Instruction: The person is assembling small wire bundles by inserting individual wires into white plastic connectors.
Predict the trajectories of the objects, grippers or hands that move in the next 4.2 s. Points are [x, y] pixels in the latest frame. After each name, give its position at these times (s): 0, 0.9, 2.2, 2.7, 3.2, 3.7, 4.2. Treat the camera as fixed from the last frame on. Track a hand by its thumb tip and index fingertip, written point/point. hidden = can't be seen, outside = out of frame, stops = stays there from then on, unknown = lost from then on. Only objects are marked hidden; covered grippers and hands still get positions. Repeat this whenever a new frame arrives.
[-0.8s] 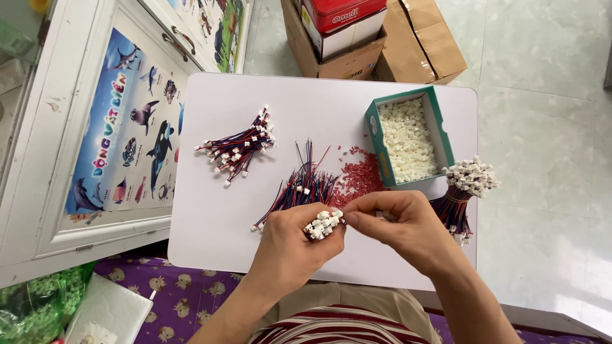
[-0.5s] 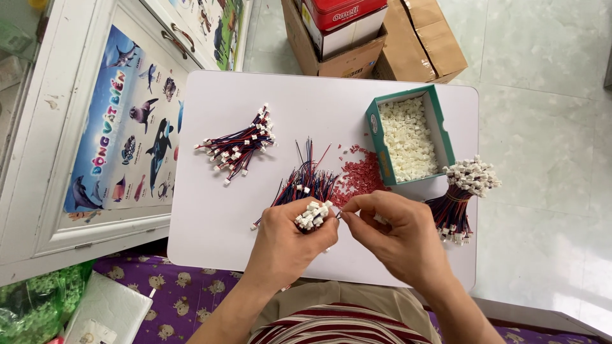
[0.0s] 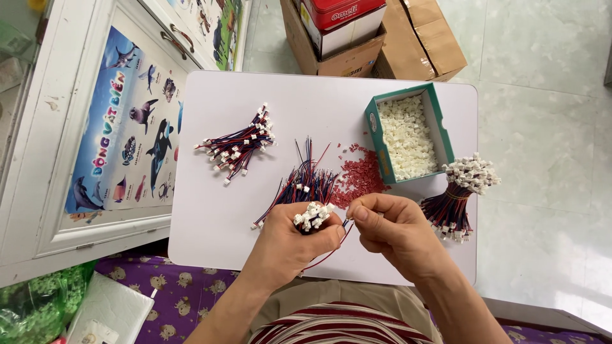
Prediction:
bunch of wires with white connectors: [314, 217] [313, 216] [318, 214] [317, 214] [318, 214] [316, 208] [310, 200]
single red and blue wire lead: [331, 250] [318, 255] [319, 252] [319, 254] [323, 246] [327, 238] [331, 231]
left hand: [338, 230]/[337, 236] [337, 229]/[336, 237] [341, 229]/[338, 235] [333, 236]/[331, 241] [340, 225]/[334, 235] [337, 217]/[331, 226] [336, 209]/[333, 213]
right hand: [360, 210]/[352, 215] [347, 218]/[340, 222] [359, 219]/[344, 213] [348, 233]/[336, 221] [349, 225]/[339, 216] [353, 221]/[344, 211] [365, 210]/[358, 202]

